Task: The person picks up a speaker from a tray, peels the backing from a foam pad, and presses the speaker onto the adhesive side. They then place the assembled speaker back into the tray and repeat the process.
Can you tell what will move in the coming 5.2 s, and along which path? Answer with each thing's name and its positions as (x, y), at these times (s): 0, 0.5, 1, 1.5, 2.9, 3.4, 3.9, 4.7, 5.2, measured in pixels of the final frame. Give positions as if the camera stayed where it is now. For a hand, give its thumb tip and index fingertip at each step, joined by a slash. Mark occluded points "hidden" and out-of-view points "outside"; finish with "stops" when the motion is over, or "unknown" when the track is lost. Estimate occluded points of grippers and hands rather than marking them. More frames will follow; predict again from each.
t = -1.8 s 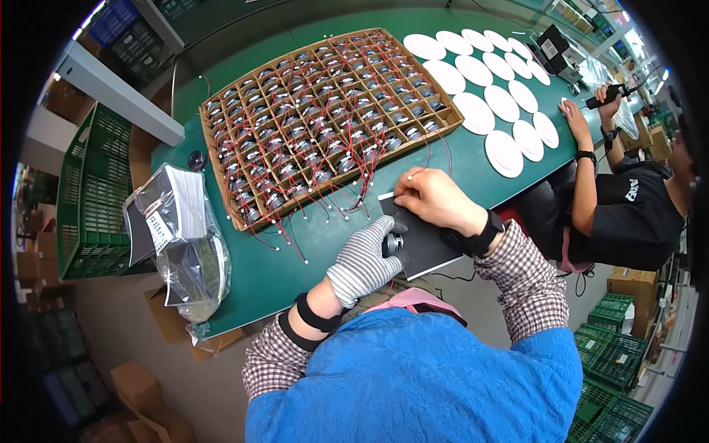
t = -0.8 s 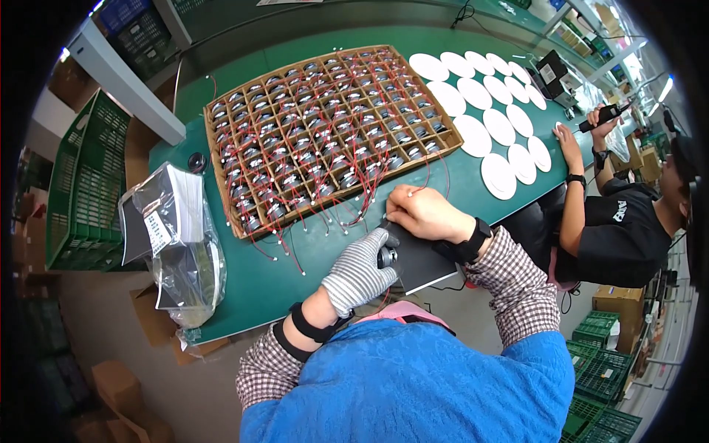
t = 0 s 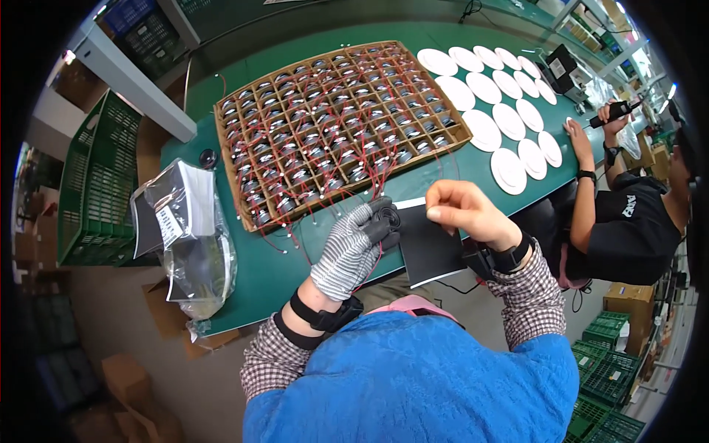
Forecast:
small round black speaker with red wires: (389, 219) (377, 230) (374, 236) (367, 232) (344, 225) (358, 231) (359, 241) (363, 247) (365, 240)
thin black foam strip: (413, 216) (385, 226) (379, 234) (379, 229) (375, 225) (371, 208) (354, 224) hidden hidden
left hand: (387, 221)/(392, 208) (364, 222)/(374, 214) (362, 225)/(373, 220) (369, 233)/(365, 215) (324, 227)/(333, 211) (337, 232)/(353, 212) (336, 239)/(362, 219) (340, 239)/(363, 222) (356, 241)/(366, 232)
right hand: (432, 210)/(434, 212) (390, 229)/(396, 230) (384, 231)/(390, 234) (394, 225)/(398, 227) (414, 221)/(418, 222) (384, 200)/(389, 199) (355, 217)/(358, 213) (367, 254)/(356, 231) (356, 262)/(346, 225)

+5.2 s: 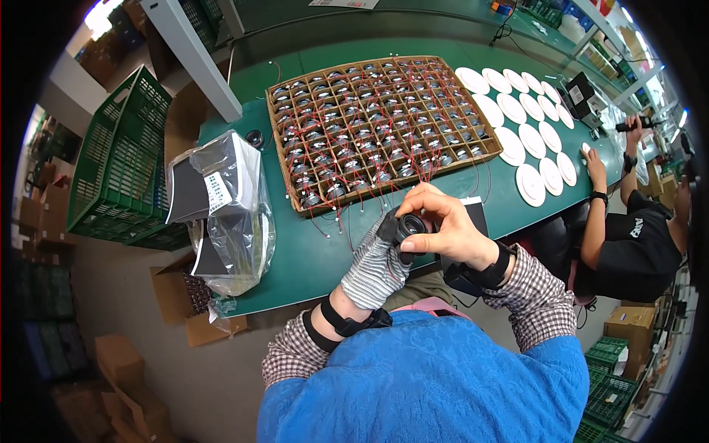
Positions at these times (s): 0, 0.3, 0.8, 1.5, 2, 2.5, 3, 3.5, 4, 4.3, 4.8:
small round black speaker with red wires: (412, 229) (395, 234) (411, 224) (494, 161) (482, 136) hidden hidden hidden hidden hidden hidden
small round black speaker with red wires: hidden hidden hidden hidden hidden hidden hidden (491, 139) (423, 231) (420, 236) (434, 239)
black foam sheet with white backing: (471, 225) (471, 225) (471, 225) (471, 225) (471, 225) (471, 225) (471, 225) (471, 225) (471, 225) (471, 225) (458, 242)
left hand: (402, 230)/(410, 224) (408, 231)/(405, 216) (415, 224)/(402, 202) (437, 220)/(431, 200) (434, 223)/(432, 213) (428, 225)/(427, 218) (428, 226)/(428, 222) (427, 228)/(431, 223) (420, 224)/(426, 218) (409, 225)/(416, 221) (428, 225)/(437, 222)
right hand: (406, 247)/(398, 214) (400, 226)/(384, 207) (423, 212)/(401, 196) (498, 176)/(495, 152) (498, 151)/(492, 136) (473, 122)/(479, 123) (480, 112)/(480, 114) (507, 116)/(507, 121) (444, 242)/(443, 231) (453, 252)/(452, 243) (444, 215)/(445, 208)

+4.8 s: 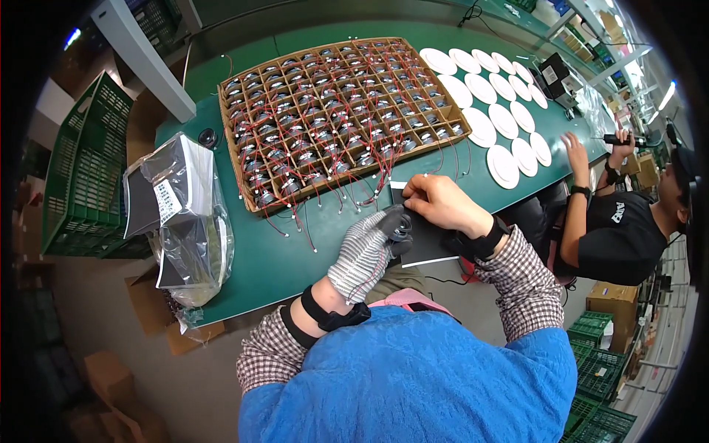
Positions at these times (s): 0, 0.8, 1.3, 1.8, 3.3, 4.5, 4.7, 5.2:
small round black speaker with red wires: (400, 229) (405, 225) (406, 222) (400, 216) (389, 222) (356, 206) (348, 206) (334, 205)
black foam sheet with white backing: (427, 230) (426, 227) (426, 228) (421, 216) (416, 229) stops
thin black foam strip: hidden hidden hidden (452, 167) (397, 219) (397, 194) (385, 194) (378, 205)
left hand: (392, 215)/(403, 211) (408, 226)/(410, 207) (411, 226)/(410, 206) (409, 223)/(404, 204) (375, 208)/(387, 204) (365, 214)/(351, 191) (353, 212)/(335, 191) (329, 204)/(323, 186)
right hand: (411, 202)/(411, 195) (403, 192)/(405, 187) (403, 190)/(407, 186) (475, 146)/(472, 149) (402, 215)/(408, 217) (434, 185)/(439, 188) (422, 208)/(438, 208) (415, 215)/(426, 213)

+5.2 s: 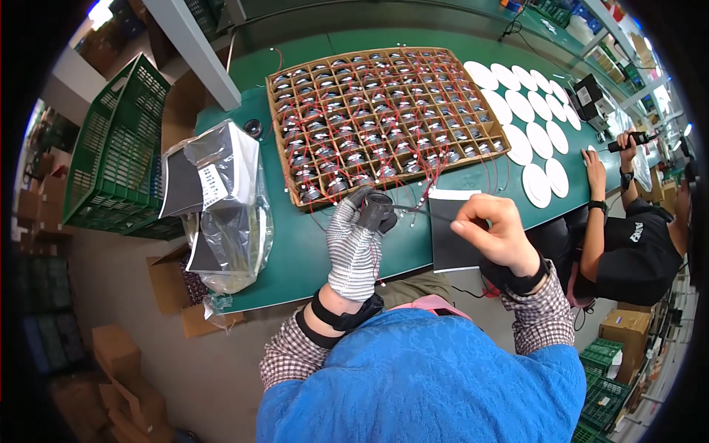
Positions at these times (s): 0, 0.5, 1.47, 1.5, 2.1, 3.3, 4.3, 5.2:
small round black speaker with red wires: (379, 207) (385, 208) (395, 225) (397, 227) (405, 228) (408, 226) (498, 127) hidden
thin black foam strip: (422, 212) (414, 207) (391, 211) (392, 212) hidden hidden hidden hidden
left hand: (375, 206)/(369, 187) (368, 206)/(377, 195) (373, 217)/(400, 205) (373, 218)/(402, 206) (389, 219)/(412, 205) (420, 221)/(408, 200) (447, 220)/(439, 200) (426, 217)/(425, 206)
right hand: (456, 225)/(466, 224) (442, 205)/(450, 209) (396, 207)/(400, 206) (397, 207)/(400, 206) (419, 231)/(394, 216) (417, 207)/(400, 220) (504, 134)/(502, 118) (466, 115)/(474, 116)

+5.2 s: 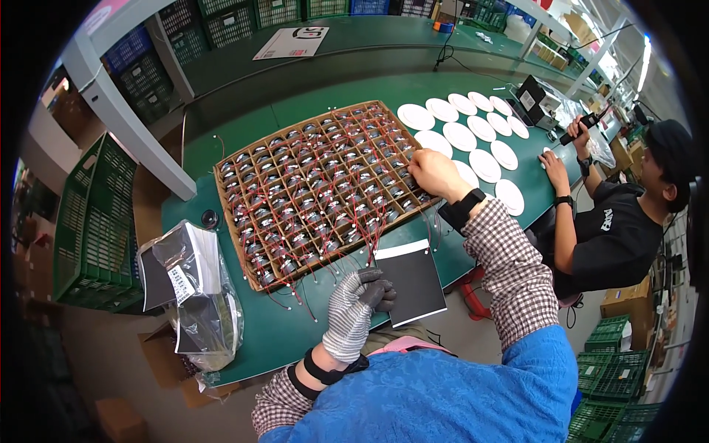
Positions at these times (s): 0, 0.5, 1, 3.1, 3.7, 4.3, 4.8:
small round black speaker with red wires: hidden (400, 276) (392, 325) (368, 308) (378, 313) (378, 312) (376, 303)
left hand: (377, 286)/(377, 273) (374, 291)/(381, 284) (387, 307)/(391, 311) (371, 310)/(378, 302) (374, 305)/(379, 301) (371, 303)/(377, 296) (366, 305)/(364, 295)
right hand: (408, 169)/(416, 166) (409, 252)/(404, 259) (400, 304)/(398, 307) unknown

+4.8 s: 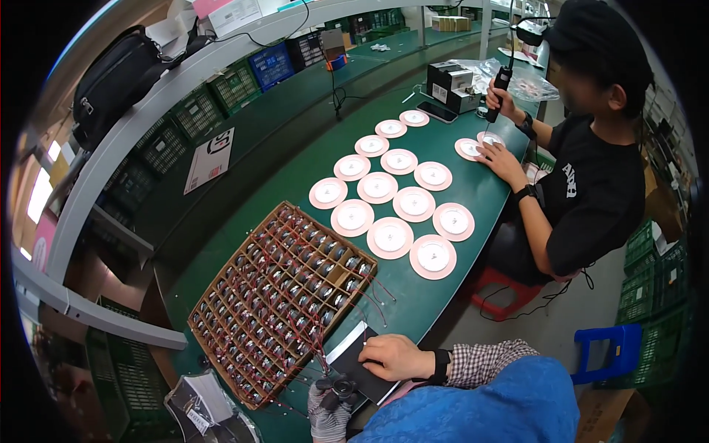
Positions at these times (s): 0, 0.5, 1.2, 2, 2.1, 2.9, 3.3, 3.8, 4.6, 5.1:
small round black speaker with red wires: (342, 388) (324, 383) (338, 379) (357, 384) (361, 383) (362, 375) (362, 375) (359, 371) stops
thin black foam strip: hidden hidden hidden hidden hidden hidden hidden hidden (394, 300) (356, 370)
left hand: (332, 394)/(330, 384) (322, 389)/(314, 383) (344, 384)/(330, 371) (352, 385)/(348, 373) (362, 384)/(358, 372) (366, 377)/(358, 366) (364, 376)/(357, 365) (365, 373)/(357, 362) (361, 371)/(351, 362) (346, 373)/(341, 356)
right hand: (369, 364)/(366, 360) (375, 360)/(369, 353) (358, 397)/(341, 390) (366, 347)/(361, 338) (357, 346)/(353, 338) (356, 344)/(355, 338) (355, 342)/(356, 337) (354, 339)/(356, 335) (410, 279)/(411, 282) (359, 368)/(366, 367)

